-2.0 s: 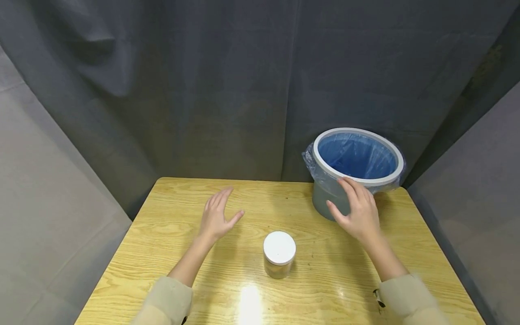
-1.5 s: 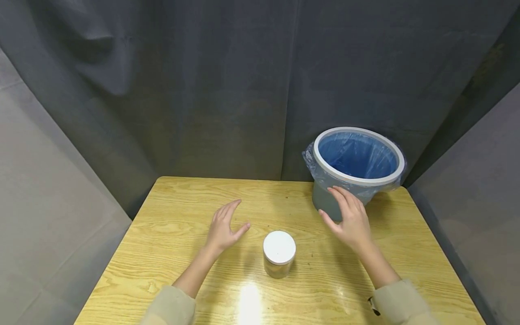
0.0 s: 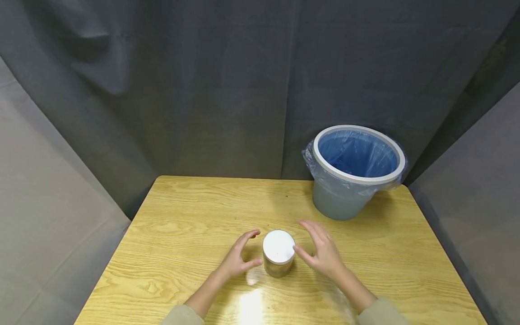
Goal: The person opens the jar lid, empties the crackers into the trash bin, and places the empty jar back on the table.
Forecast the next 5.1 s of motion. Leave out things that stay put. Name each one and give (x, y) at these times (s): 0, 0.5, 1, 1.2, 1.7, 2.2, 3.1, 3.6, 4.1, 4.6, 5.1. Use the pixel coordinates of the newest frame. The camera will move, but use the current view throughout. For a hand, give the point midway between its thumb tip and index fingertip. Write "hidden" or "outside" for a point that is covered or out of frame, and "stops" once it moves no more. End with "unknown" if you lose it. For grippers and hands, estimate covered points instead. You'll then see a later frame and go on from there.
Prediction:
left hand: (267, 243) (273, 247) (277, 249) stops
right hand: (303, 232) (297, 239) (292, 244) stops

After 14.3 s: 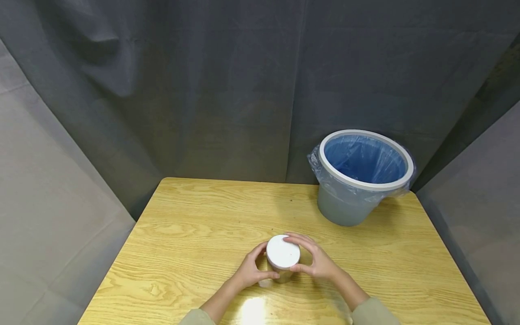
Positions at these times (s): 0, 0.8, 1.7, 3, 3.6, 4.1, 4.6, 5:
white round jar lid: (284, 251) (283, 251) (283, 251) (283, 251) (284, 251) (284, 250) (286, 246) (290, 243)

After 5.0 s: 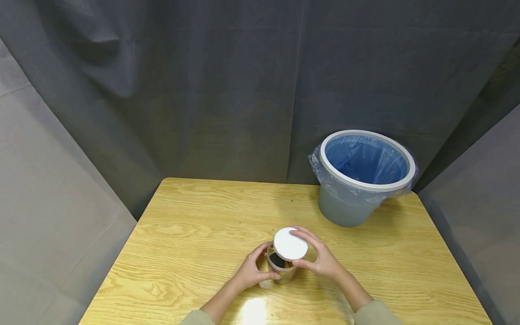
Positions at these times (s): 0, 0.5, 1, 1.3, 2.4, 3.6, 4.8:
white round jar lid: (291, 244) (299, 239) (311, 238) (319, 237) (348, 243) (357, 254) (358, 254)
right hand: (299, 245) (307, 242) (318, 241) (325, 239) (351, 245) (361, 252) (361, 254)

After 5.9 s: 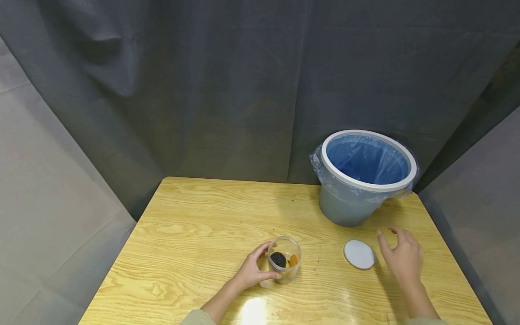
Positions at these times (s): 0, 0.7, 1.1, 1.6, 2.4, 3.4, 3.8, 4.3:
right hand: (388, 229) (414, 198) (422, 185) (424, 171) (418, 162) unknown

